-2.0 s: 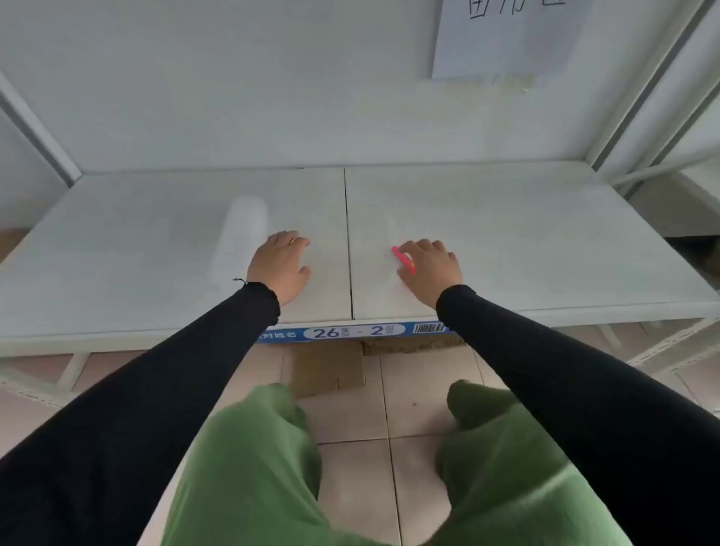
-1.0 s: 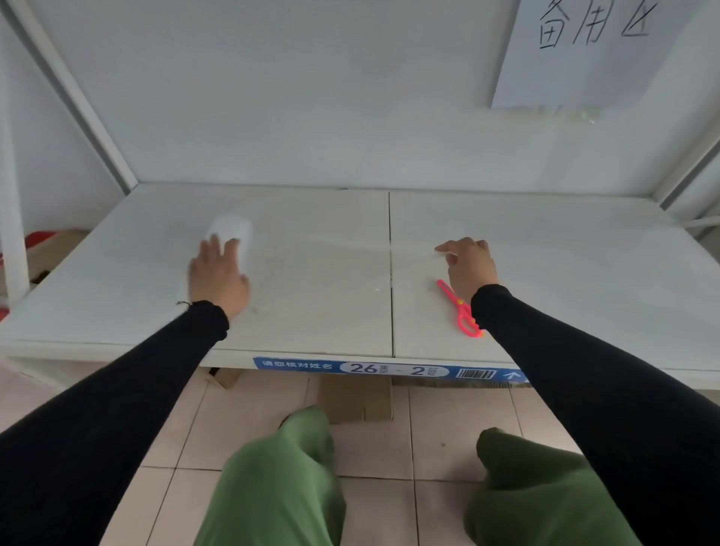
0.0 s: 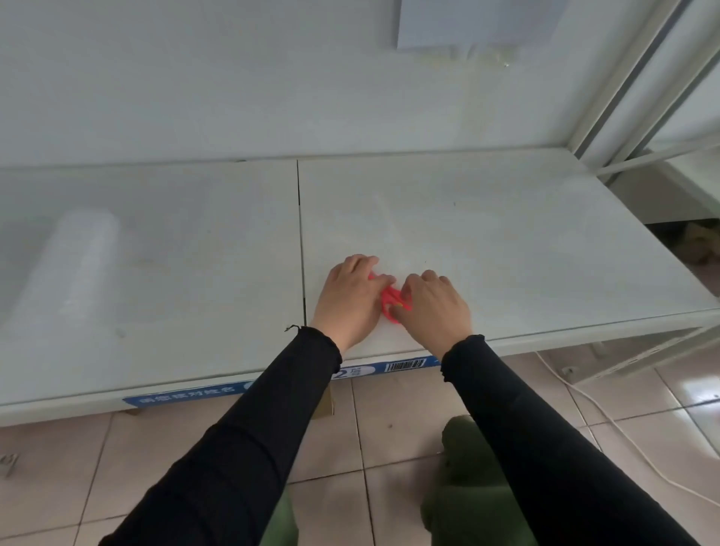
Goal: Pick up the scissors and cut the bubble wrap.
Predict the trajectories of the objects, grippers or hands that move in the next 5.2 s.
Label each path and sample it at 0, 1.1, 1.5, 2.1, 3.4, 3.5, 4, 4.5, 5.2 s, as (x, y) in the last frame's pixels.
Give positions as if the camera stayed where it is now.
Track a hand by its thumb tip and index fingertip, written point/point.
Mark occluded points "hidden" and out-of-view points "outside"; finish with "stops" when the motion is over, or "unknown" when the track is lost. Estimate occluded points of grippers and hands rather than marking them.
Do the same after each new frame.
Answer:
pink scissors: (390, 297) (391, 249) (392, 240) (393, 240) (329, 274) (328, 276) (321, 277) (319, 270) (327, 265)
roll of bubble wrap: (68, 276) (68, 276) (68, 276) (71, 272) (100, 268) (100, 268) (103, 270) (106, 270) (114, 268)
left hand: (376, 292)/(390, 279) (296, 289)/(288, 278) (307, 295)/(306, 280) (312, 287)/(309, 281) (287, 205)/(301, 188) (291, 206)/(304, 188) (302, 209)/(317, 196) (300, 214)/(313, 195) (317, 208)/(330, 195)
right hand: (391, 301)/(406, 297) (398, 264)/(412, 255) (402, 256)/(415, 243) (406, 255)/(415, 241) (336, 292)/(330, 317) (334, 292)/(330, 318) (333, 298)/(321, 311) (331, 279)/(324, 306) (336, 276)/(331, 303)

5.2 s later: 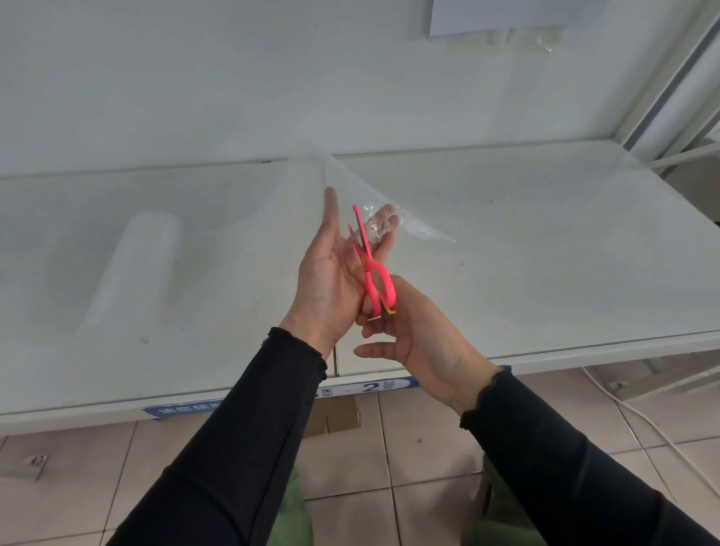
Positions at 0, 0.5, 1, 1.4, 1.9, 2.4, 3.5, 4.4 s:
pink scissors: (370, 263) (372, 259) (370, 260) (367, 259) (369, 258) (371, 256) (387, 239) (394, 226)
roll of bubble wrap: (136, 270) (138, 270) (137, 269) (136, 272) (137, 272) (137, 271) (165, 267) (171, 265)
left hand: (347, 204)/(362, 191) (336, 206)/(347, 185) (343, 202)/(362, 190) (340, 205)/(346, 179) (335, 205)/(340, 179) (342, 209)/(346, 182) (371, 214)/(411, 231) (379, 238)/(390, 208)
right hand: (371, 279)/(364, 309) (374, 273)/(363, 307) (373, 269)/(366, 305) (365, 273)/(364, 304) (369, 276)/(363, 301) (371, 275)/(359, 290) (388, 253)/(379, 278) (396, 233)/(386, 253)

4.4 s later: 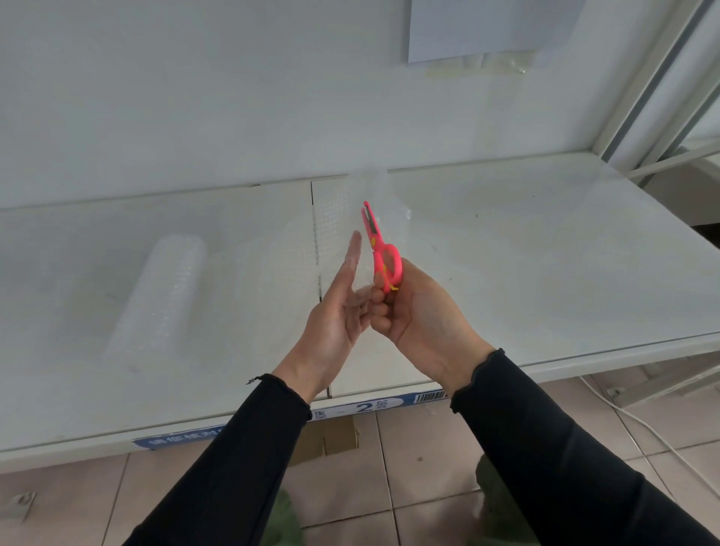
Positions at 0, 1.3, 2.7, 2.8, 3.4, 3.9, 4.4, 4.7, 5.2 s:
pink scissors: (379, 247) (393, 238) (406, 229) (405, 230) (410, 223) (410, 221) (413, 221) (412, 220) (429, 208)
roll of bubble wrap: (159, 295) (259, 301) (250, 296) (251, 296) (253, 295) (255, 295) (256, 300) (255, 303) (260, 306)
left hand: (365, 259)/(375, 230) (354, 206)/(356, 201) (365, 203)/(387, 180) (366, 203)/(390, 180) (377, 215)/(402, 191) (382, 222)/(410, 194) (386, 201)/(383, 211) (387, 209)/(382, 219) (380, 208)/(379, 211)
right hand: (382, 253)/(373, 273) (392, 268)/(393, 287) (407, 262)/(410, 277) (406, 264)/(406, 277) (409, 257)/(409, 272) (410, 254)/(406, 270) (411, 254)/(408, 268) (411, 251)/(408, 265) (424, 241)/(425, 256)

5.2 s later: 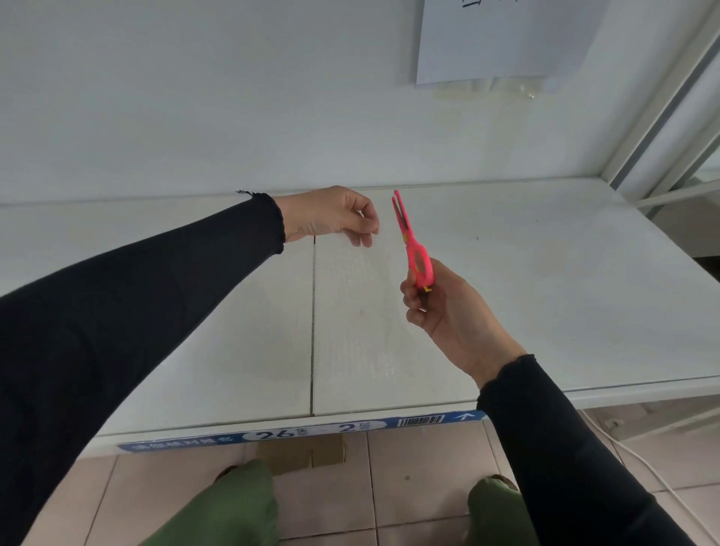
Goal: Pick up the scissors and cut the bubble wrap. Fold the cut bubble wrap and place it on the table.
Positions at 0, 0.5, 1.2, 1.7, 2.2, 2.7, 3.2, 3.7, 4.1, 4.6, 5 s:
pink scissors: (412, 244) (361, 309) (326, 371) (330, 376) stops
roll of bubble wrap: (253, 317) (174, 300) stops
small sheet of bubble wrap: hidden (400, 319) (400, 319) (400, 319) (416, 296) (375, 262) (339, 287) (363, 297) (381, 289) (392, 282) (394, 273)
left hand: (376, 229)/(375, 231) (349, 287)/(343, 284) (313, 335)/(293, 315) (416, 296)/(415, 292) (392, 301)/(391, 301) (354, 249)/(282, 213) (299, 282)/(309, 260) (334, 301)/(354, 283) (308, 258)/(355, 269) (365, 307)/(358, 273) (374, 292)/(336, 240)
right hand: (416, 266)/(414, 282) (380, 318)/(394, 315) (358, 349)/(360, 343) (446, 295)/(454, 276) (440, 299)/(438, 296) (415, 278)/(424, 269) (416, 299)/(394, 261) (436, 271)/(445, 286) (456, 265)/(459, 269) (462, 268)/(485, 255) (447, 293)/(441, 266)

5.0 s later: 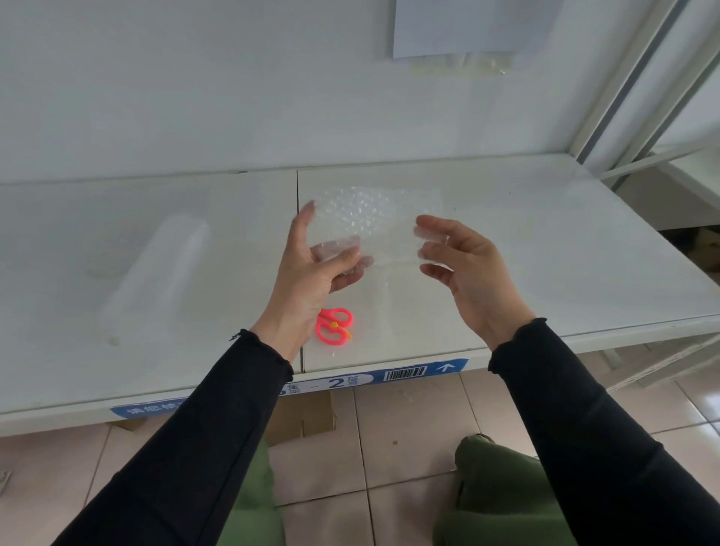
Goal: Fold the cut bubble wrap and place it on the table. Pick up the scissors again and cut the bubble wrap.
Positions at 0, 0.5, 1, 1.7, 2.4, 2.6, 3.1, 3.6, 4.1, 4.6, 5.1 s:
pink scissors: (330, 323) (330, 323) (330, 323) (330, 323) (330, 323) (330, 323) (309, 321) (323, 303) (376, 274) (368, 265) (425, 186)
roll of bubble wrap: (155, 278) (155, 278) (155, 278) (155, 278) (155, 278) (155, 278) (155, 278) (155, 278) (155, 278) (155, 278) (210, 278)
small sheet of bubble wrap: (376, 226) (464, 221) (469, 226) (470, 232) stops
left hand: (358, 249)/(320, 202) (435, 235)/(428, 205) (451, 240)/(438, 217) (457, 239)/(451, 216) (349, 250)/(356, 237) (284, 289)/(291, 274) (288, 302)/(290, 291) (307, 291)/(303, 290) (297, 311)/(296, 293) (303, 309)/(299, 294) (302, 254)/(326, 246)
right hand: (426, 249)/(419, 224) (507, 229)/(498, 204) (507, 233)/(497, 221) (481, 237)/(491, 221) (435, 243)/(428, 222) (371, 283)/(365, 261) (329, 320)/(341, 313) (349, 299)/(351, 289) (387, 292)/(403, 273) (378, 280)/(390, 261) (427, 210)/(447, 192)

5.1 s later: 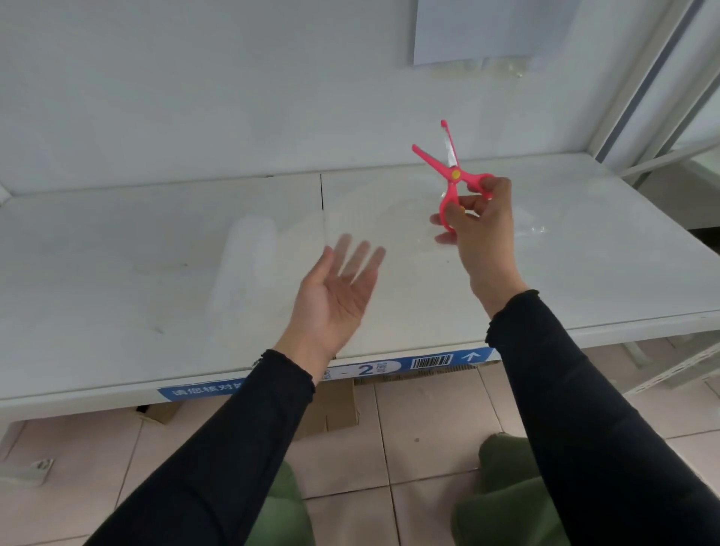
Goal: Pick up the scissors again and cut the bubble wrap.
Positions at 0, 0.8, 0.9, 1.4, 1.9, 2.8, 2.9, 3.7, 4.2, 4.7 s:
pink scissors: (454, 176) (349, 275) (349, 272) (349, 259) (349, 260) (346, 261) (354, 256) (366, 241) (377, 237) (389, 230)
roll of bubble wrap: (244, 272) (230, 272) (226, 272) (203, 279) (205, 279) (205, 278) (204, 279) (217, 278) (222, 277) (229, 274)
left hand: (335, 245)/(355, 239) (297, 205)/(307, 185) (304, 206)/(314, 187) (313, 211)/(324, 191) (311, 212)/(322, 191) (314, 212)/(325, 191) (322, 215)/(332, 194) (341, 234)/(350, 211) (355, 255)/(362, 229) (372, 265)/(380, 238)
right hand: (452, 203)/(471, 186) (350, 289)/(345, 322) (352, 285)/(344, 318) (353, 271)/(345, 303) (353, 275)/(345, 303) (348, 285)/(348, 304) (354, 272)/(353, 295) (367, 252)/(357, 278) (374, 244)/(371, 270) (386, 238)/(383, 263)

